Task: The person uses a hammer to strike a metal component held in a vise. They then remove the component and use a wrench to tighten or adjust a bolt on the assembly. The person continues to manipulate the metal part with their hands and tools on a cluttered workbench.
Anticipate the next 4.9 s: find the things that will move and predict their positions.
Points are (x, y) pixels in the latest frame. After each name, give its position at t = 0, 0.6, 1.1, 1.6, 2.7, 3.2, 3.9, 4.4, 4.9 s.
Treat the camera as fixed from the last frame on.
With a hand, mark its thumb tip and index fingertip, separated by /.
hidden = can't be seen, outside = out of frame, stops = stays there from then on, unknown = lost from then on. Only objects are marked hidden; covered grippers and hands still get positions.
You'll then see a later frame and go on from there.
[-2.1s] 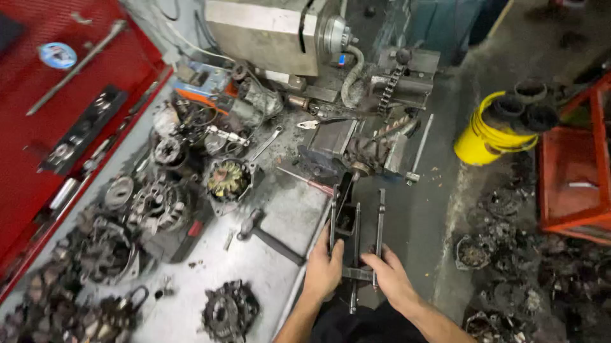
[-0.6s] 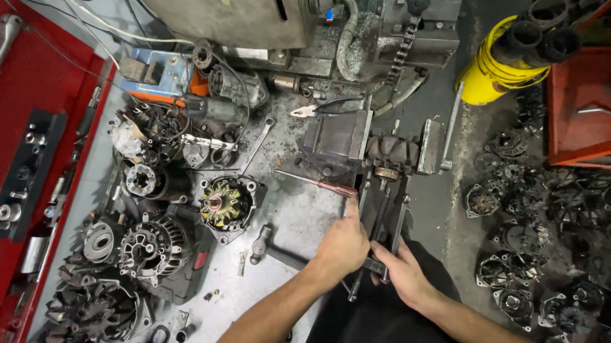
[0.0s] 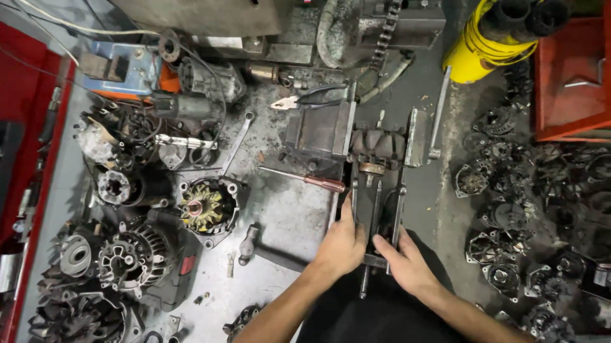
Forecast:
metal two-jaw bearing puller: (374, 227) (371, 227) (362, 223) (366, 225) (359, 222) (366, 217) (368, 234) stops
ball-peen hammer with black handle: (270, 253) (270, 253) (270, 253) (270, 253) (270, 253) (267, 244) (372, 292) (420, 231) (427, 227)
left hand: (359, 231)/(347, 194) (373, 235)/(355, 196) (365, 238)/(351, 194) (364, 263)/(353, 225) (362, 243)/(358, 210) (362, 246)/(359, 209) (363, 257)/(358, 213) (355, 264)/(355, 217) (356, 268)/(356, 216)
right hand: (379, 241)/(374, 229) (369, 254)/(398, 209) (359, 249)/(375, 201) (366, 248)/(382, 202) (350, 245)/(348, 207) (280, 257)/(286, 251) (396, 317)/(410, 307) (456, 245)/(464, 230) (465, 239)/(478, 235)

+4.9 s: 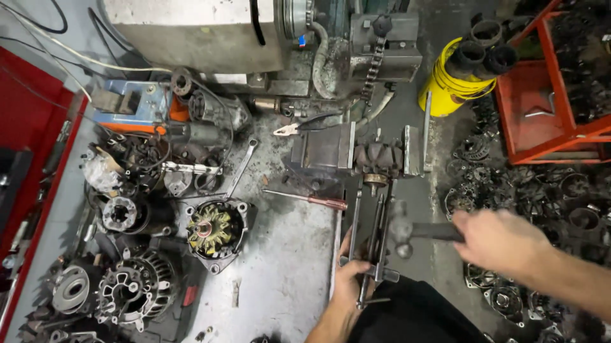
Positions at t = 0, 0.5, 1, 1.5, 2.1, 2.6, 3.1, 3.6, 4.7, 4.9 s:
ball-peen hammer with black handle: (428, 231) (439, 231) (441, 231) (415, 249) (414, 246) (432, 248) (434, 248) (423, 231) (416, 237) (420, 232)
left hand: (365, 271)/(360, 223) (360, 266)/(359, 226) (361, 268)/(369, 230) (363, 271)/(360, 224) (348, 249)/(362, 216) (335, 231)/(371, 208) (363, 231)/(387, 217) (363, 230)/(383, 209) stops
right hand: (465, 237)/(477, 232) (448, 254)/(459, 242) (433, 253)/(442, 244) (453, 249)/(453, 243) (453, 254)/(452, 239) (471, 262)/(470, 241) (464, 256)/(464, 238) (450, 233)/(461, 230) (449, 244)/(454, 235) (447, 238)/(453, 226)

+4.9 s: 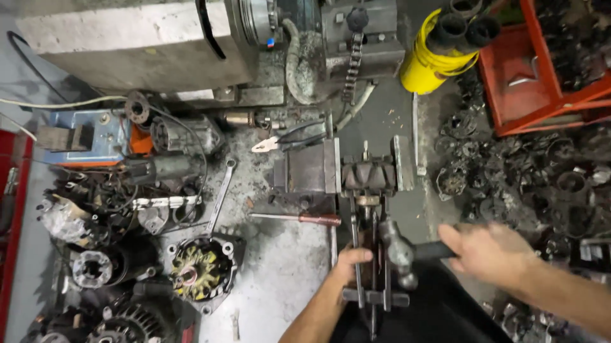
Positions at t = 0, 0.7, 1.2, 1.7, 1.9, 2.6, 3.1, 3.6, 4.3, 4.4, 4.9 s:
metal two-jaw bearing puller: (370, 262) (371, 260) (374, 258) (376, 260) (375, 260) (376, 254) (378, 269) (377, 265) (380, 274) (382, 272) (376, 243)
ball-peen hammer with black handle: (426, 252) (430, 267) (442, 244) (457, 228) (440, 241) (458, 244) (359, 255) (441, 239) (350, 313) (309, 304) (275, 293)
left hand: (368, 260)/(383, 232) (367, 258)/(384, 238) (370, 259)/(387, 236) (369, 261)/(391, 237) (368, 260)/(390, 242) (370, 253)/(392, 243) (378, 255)/(388, 253) (371, 263)/(393, 247) (361, 247)/(377, 252) (356, 248)/(369, 255) (398, 326)/(391, 298)
right hand: (455, 255)/(459, 242) (458, 261)/(458, 244) (462, 256)/(460, 238) (435, 242)/(437, 241) (424, 259)/(422, 257) (438, 250)/(441, 245) (390, 237)/(396, 215) (449, 245)/(462, 226) (368, 284)/(363, 259) (329, 281)/(323, 259) (291, 265)/(279, 260)

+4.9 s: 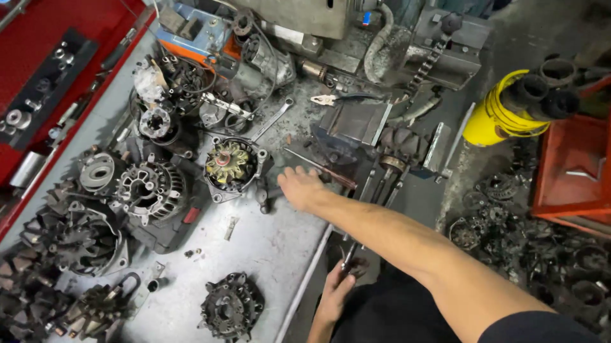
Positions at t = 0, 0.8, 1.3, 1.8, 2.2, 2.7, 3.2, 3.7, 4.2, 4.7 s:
ball-peen hammer with black handle: (277, 193) (305, 188) stops
left hand: (354, 278)/(359, 259) (359, 267)/(362, 258) (350, 280)/(362, 273) (352, 279)/(344, 254) (358, 269)/(349, 262) (355, 267)/(352, 264) (336, 264)/(356, 275) (353, 268)/(342, 264) stops
right hand: (295, 192)/(287, 184) (382, 197)/(358, 185) (390, 200)/(354, 178) (388, 204)/(354, 181) (391, 210)/(358, 187) (392, 211)/(359, 188) (389, 208)/(357, 186) (388, 203)/(355, 185) stops

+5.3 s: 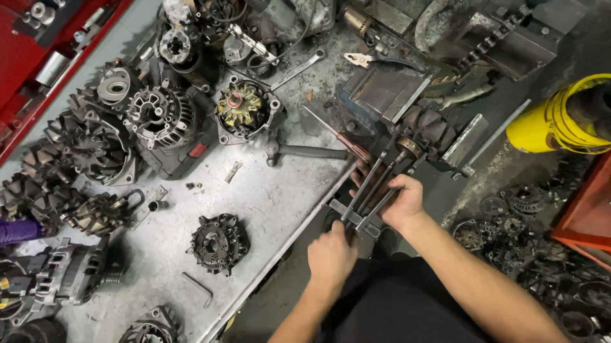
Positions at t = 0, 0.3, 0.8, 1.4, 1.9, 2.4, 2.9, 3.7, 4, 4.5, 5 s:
left hand: (353, 237)/(338, 236) (342, 231)/(330, 222) (353, 244)/(336, 225) (351, 236)/(333, 226) (345, 230)/(337, 222) (344, 231)/(336, 231) (364, 239)/(340, 246) (346, 230)/(339, 222) (340, 224)/(347, 237) (342, 240)/(337, 230) (344, 239)/(337, 217)

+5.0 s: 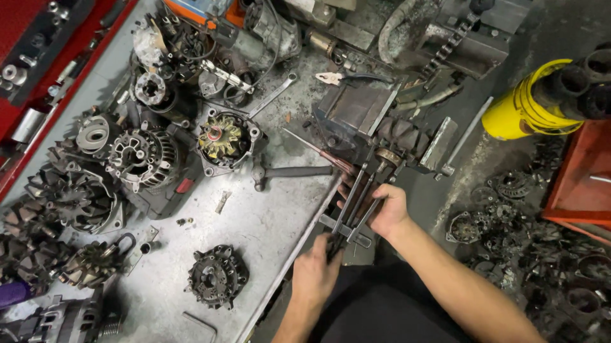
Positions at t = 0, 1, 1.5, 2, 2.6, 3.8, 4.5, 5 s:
metal two-jaw bearing puller: (360, 203) (363, 206) (358, 204) (360, 203) (358, 205) (360, 208) (361, 208) (362, 219)
left hand: (339, 256)/(328, 235) (357, 273)/(339, 257) (332, 256)/(327, 249) (342, 247)/(334, 247) (333, 244)/(336, 252) (365, 252)/(343, 260) (306, 228)/(338, 239) (355, 248)/(353, 242)
right hand: (379, 195)/(349, 171) (385, 199)/(346, 171) (380, 195)/(349, 173) (378, 188)/(359, 170) (376, 193)/(358, 172) (376, 198)/(357, 172) (379, 195)/(359, 173) (380, 209)/(356, 181)

